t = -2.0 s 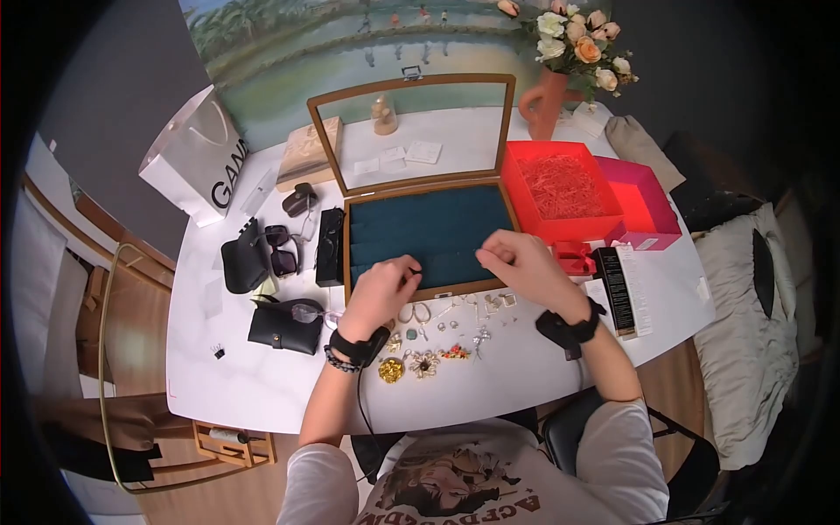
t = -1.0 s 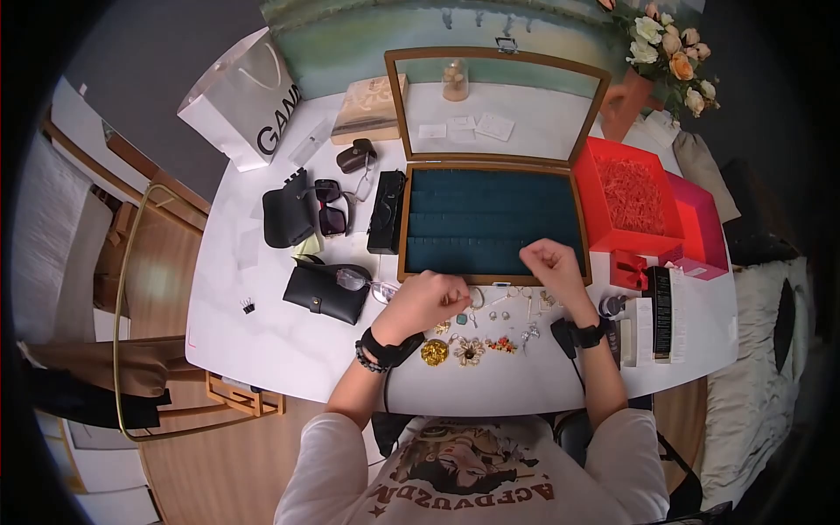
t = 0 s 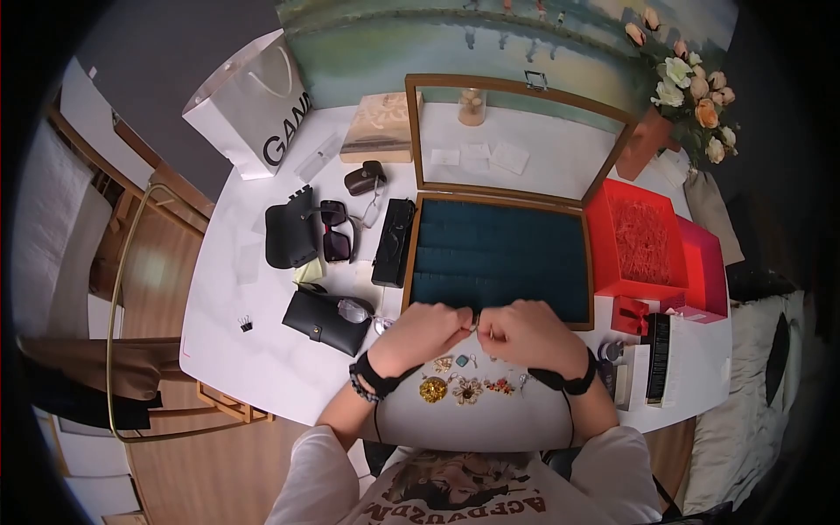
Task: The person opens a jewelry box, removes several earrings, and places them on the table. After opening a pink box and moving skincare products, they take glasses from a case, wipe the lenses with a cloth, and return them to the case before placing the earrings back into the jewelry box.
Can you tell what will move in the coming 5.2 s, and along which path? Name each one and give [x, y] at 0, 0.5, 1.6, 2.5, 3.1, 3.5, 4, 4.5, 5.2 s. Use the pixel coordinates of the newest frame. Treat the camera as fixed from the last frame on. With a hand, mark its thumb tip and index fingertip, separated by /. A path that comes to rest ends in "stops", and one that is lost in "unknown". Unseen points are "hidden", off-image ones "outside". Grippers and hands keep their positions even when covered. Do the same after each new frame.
oval hoop earring: [471, 323] [442, 199] [435, 299] [431, 296] stops
oval hoop earring: [478, 325] hidden [449, 297] stops
chunky gold hoop earring: [427, 339] [427, 339] [427, 339] [427, 339] [437, 334] [445, 331] [456, 327] [476, 294] [477, 305]
chunky gold hoop earring: hidden [441, 340] [441, 340] [441, 340] [440, 344] [449, 341] [499, 307] [495, 298] [498, 296]
left hand: [465, 333]/[457, 328] [436, 209]/[431, 208] [433, 301]/[426, 296] [435, 280]/[431, 278] [429, 336]/[426, 327] [429, 334]/[423, 328] [459, 335]/[457, 325] [485, 286]/[479, 279] [477, 299]/[481, 294]
right hand: [485, 335]/[491, 334] [475, 235]/[482, 239] [453, 289]/[463, 295] [456, 293]/[465, 302] [443, 346]/[451, 345] [452, 343]/[456, 340] [504, 315]/[507, 313] [499, 305]/[502, 302] [506, 303]/[502, 297]

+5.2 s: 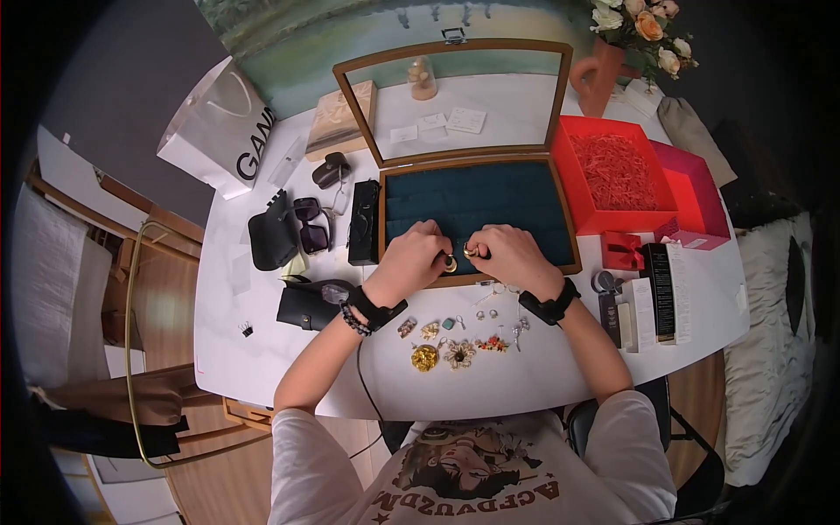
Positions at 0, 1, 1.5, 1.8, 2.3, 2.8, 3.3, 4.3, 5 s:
silver ring-and-bar earring: hidden hidden hidden hidden [500, 241] [481, 252] stops
silver ring-and-bar earring: hidden hidden hidden hidden [520, 234] [502, 250] [501, 265] [504, 246] [506, 249]
left hand: [446, 257]/[449, 252] [456, 265]/[455, 250] [491, 304]/[492, 299] [490, 306]/[493, 296] [494, 238]/[493, 241] [482, 243]/[483, 237] [483, 241]/[485, 233] [489, 239]/[486, 233] [469, 227]/[465, 220]
right hand: [478, 256]/[474, 251] [469, 261]/[470, 257] [515, 295]/[519, 294] [515, 294]/[519, 292] [531, 230]/[526, 232] [508, 250]/[512, 248] [502, 255]/[513, 250] [506, 244]/[517, 249] [510, 241]/[523, 249]

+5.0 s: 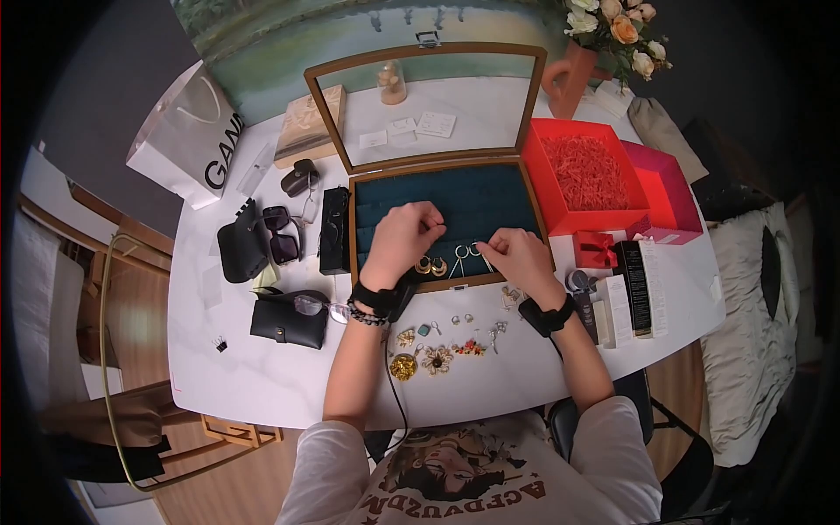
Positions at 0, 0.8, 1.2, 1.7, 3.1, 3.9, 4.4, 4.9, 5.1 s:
left hand: [442, 233]/[438, 226] [458, 262]/[453, 259] [471, 258]/[465, 254] [467, 254]/[464, 251] [469, 254]/[467, 248] [511, 297]/[507, 288] [504, 292]/[503, 289] [500, 271]/[499, 270] [498, 268]/[498, 268]
right hand: [483, 244]/[497, 252] [484, 257]/[493, 259] [484, 255]/[488, 252] [486, 256]/[487, 253] [490, 246]/[491, 243] [532, 291]/[535, 288] [524, 288]/[524, 288] [524, 273]/[525, 273] [529, 279]/[528, 280]

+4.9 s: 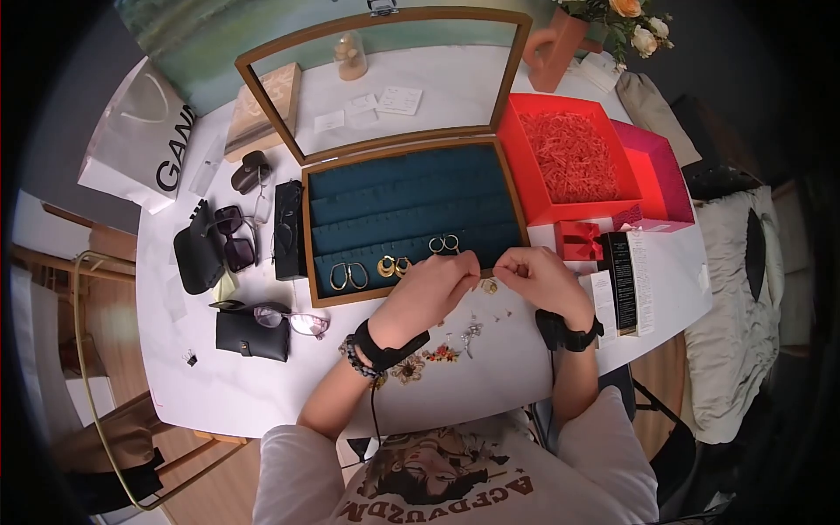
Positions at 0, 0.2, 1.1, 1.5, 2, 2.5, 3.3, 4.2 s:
square drop earring: hidden [478, 281] [484, 263] [490, 249] [496, 234] [488, 240] [483, 255] [478, 248]
square drop earring: [490, 285] [494, 287] [496, 288] [494, 290] [499, 296] [505, 266] [516, 236] [508, 231]
left hand: [472, 278]/[471, 276] [470, 274]/[470, 273] [477, 260]/[484, 252] [476, 250]/[478, 244] [493, 228]/[494, 224] [485, 235]/[488, 226] [483, 241]/[482, 238] [480, 237]/[480, 233]
right hand: [500, 276]/[501, 275] [505, 282]/[504, 281] [501, 292]/[504, 292] [508, 292]/[509, 293] [511, 291]/[515, 290] [516, 265]/[514, 263] [522, 229]/[518, 222] [520, 227]/[517, 220]

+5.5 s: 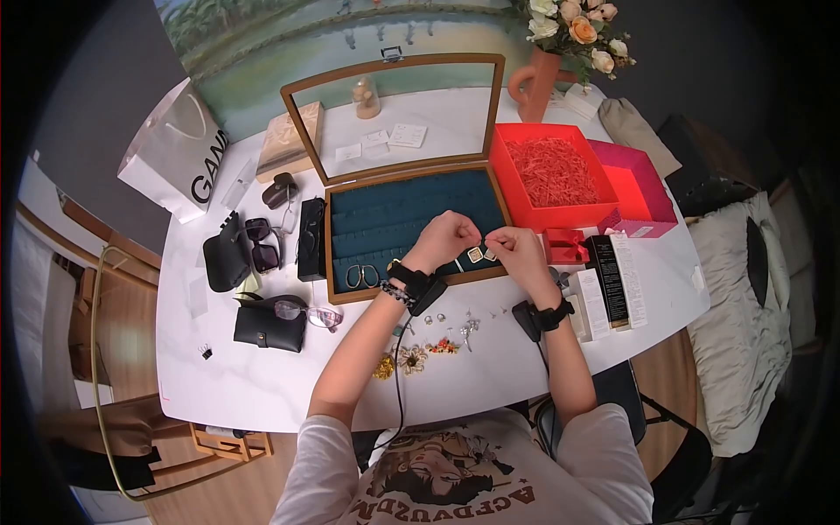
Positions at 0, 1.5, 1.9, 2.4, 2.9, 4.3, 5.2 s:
silver ring-and-bar earring: [458, 265] [458, 265] [444, 252] stops
silver flower sprig brooch: [469, 328] [469, 328] [469, 328] [469, 328] [469, 328] [472, 329] [408, 227]
left hand: [474, 240]/[476, 239] [410, 264]/[406, 257] [418, 259]/[430, 254] [434, 259]/[432, 247] [431, 259]/[432, 247] [470, 332]/[458, 326] [409, 235]/[409, 214]
right hand: [490, 243]/[489, 240] [478, 247]/[478, 241] [451, 257]/[450, 252] [452, 259]/[452, 247] [453, 257]/[448, 247] [493, 322]/[495, 319] [423, 219]/[415, 212]

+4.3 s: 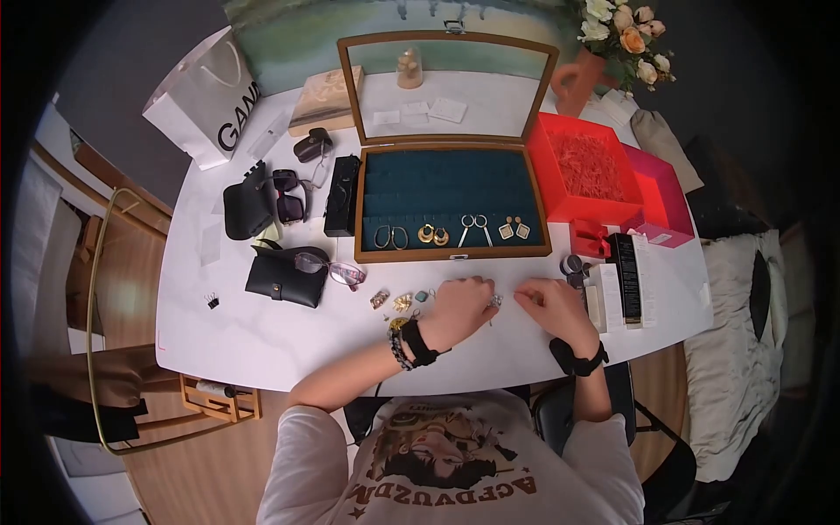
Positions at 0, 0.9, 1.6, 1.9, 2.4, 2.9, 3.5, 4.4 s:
silver flower sprig brooch: [496, 303] [455, 188] [383, 189] [381, 160] [383, 159] [384, 158] [386, 158] hidden
round gold brooch: [401, 330] [401, 330] [401, 330] [401, 330] [401, 330] [401, 330] [404, 331] [413, 173]
openwork flower brooch: [432, 327] [432, 327] [432, 327] [432, 327] [432, 327] [432, 327] [425, 328] [461, 182]
left hand: [495, 306]/[484, 298] [458, 196]/[460, 176] [380, 185]/[380, 170] [357, 172]/[357, 164] [359, 168]/[358, 161] [405, 176]/[404, 168] [404, 343]/[404, 317] [420, 185]/[407, 165]
right hand: [521, 298]/[521, 295] [473, 184]/[465, 176] [392, 187]/[391, 189] [390, 157]/[390, 160] [388, 156]/[397, 156] [409, 198]/[422, 203] [437, 334]/[439, 325] [468, 186]/[473, 181]

